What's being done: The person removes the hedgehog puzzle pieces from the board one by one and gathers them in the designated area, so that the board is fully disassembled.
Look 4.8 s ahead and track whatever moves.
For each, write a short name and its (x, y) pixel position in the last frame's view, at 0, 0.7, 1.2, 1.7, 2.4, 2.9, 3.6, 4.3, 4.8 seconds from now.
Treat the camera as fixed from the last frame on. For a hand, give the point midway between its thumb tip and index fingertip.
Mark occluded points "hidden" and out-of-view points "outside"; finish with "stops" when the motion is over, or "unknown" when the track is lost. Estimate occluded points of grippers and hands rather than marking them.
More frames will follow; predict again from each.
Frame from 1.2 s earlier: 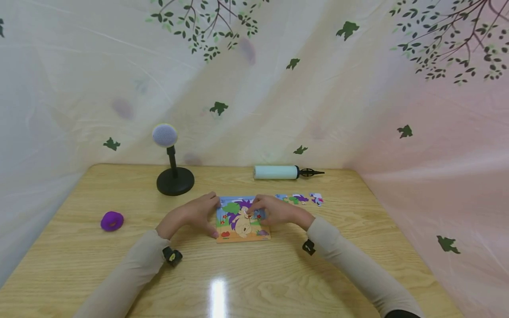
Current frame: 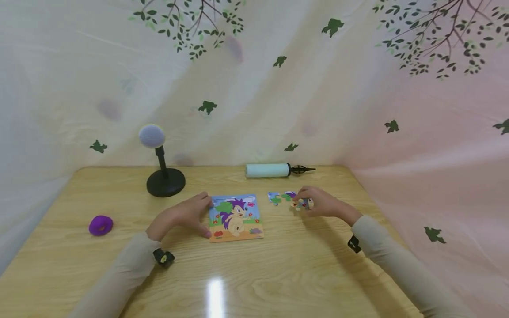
blue-green puzzle piece with hedgehog paw and flower: (302, 204) (315, 209) stops
right hand: (299, 206) (314, 211) (313, 212) (312, 213) (295, 208) (255, 211) (232, 218) stops

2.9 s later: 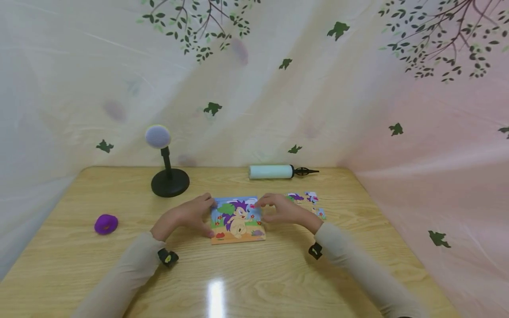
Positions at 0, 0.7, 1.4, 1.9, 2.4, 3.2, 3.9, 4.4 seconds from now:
beige hedgehog torso puzzle piece: (238, 218) (238, 218) (237, 218) (237, 217) (238, 216) (238, 214) (254, 213) (292, 208)
right hand: (258, 212) (236, 219) (233, 222) (233, 222) (233, 222) (235, 218) (252, 212) (286, 210)

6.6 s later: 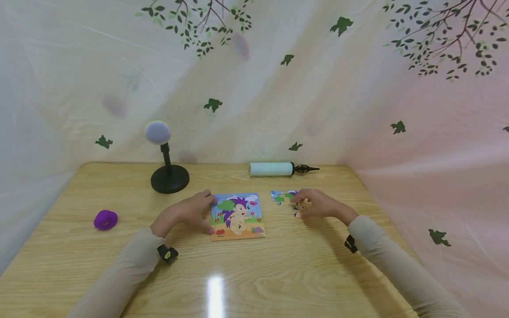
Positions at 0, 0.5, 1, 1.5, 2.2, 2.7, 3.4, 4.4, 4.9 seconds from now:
puzzle piece with purple spines and grass: (223, 216) (223, 216) (223, 216) (223, 216) (223, 215) (223, 215) (224, 214) (252, 210) (274, 210)
right hand: (295, 210) (263, 214) (233, 217) (225, 219) (224, 219) (223, 218) (224, 216) (253, 210) (274, 212)

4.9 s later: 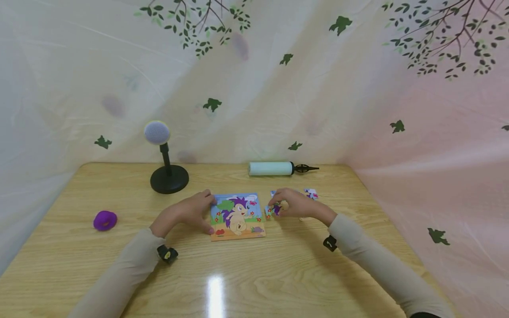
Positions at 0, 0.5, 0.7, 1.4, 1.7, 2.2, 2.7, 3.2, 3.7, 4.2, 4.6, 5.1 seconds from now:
right hand: (274, 211) (281, 212) (281, 213) (281, 213) (281, 212) (281, 213) (281, 213) (274, 214) (255, 222) (250, 227) stops

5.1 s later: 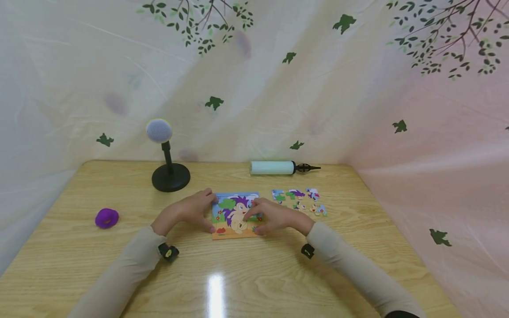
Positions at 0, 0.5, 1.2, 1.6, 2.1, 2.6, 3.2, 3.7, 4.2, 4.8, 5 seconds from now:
orange corner puzzle piece with gray rock: (255, 226) (255, 226) (255, 226) (255, 226) (255, 224) (267, 223) (297, 220) (318, 221) (327, 224) stops
right hand: (250, 227) (250, 228) (250, 228) (250, 228) (251, 228) (263, 226) (293, 221) (315, 223) (323, 228) stops

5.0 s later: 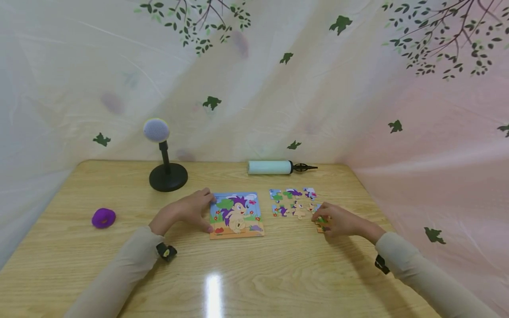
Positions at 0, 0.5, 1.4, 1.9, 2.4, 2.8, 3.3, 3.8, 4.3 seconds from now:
right hand: (318, 227) (320, 227) (311, 225) (276, 221) (248, 224) (236, 227) (230, 228) stops

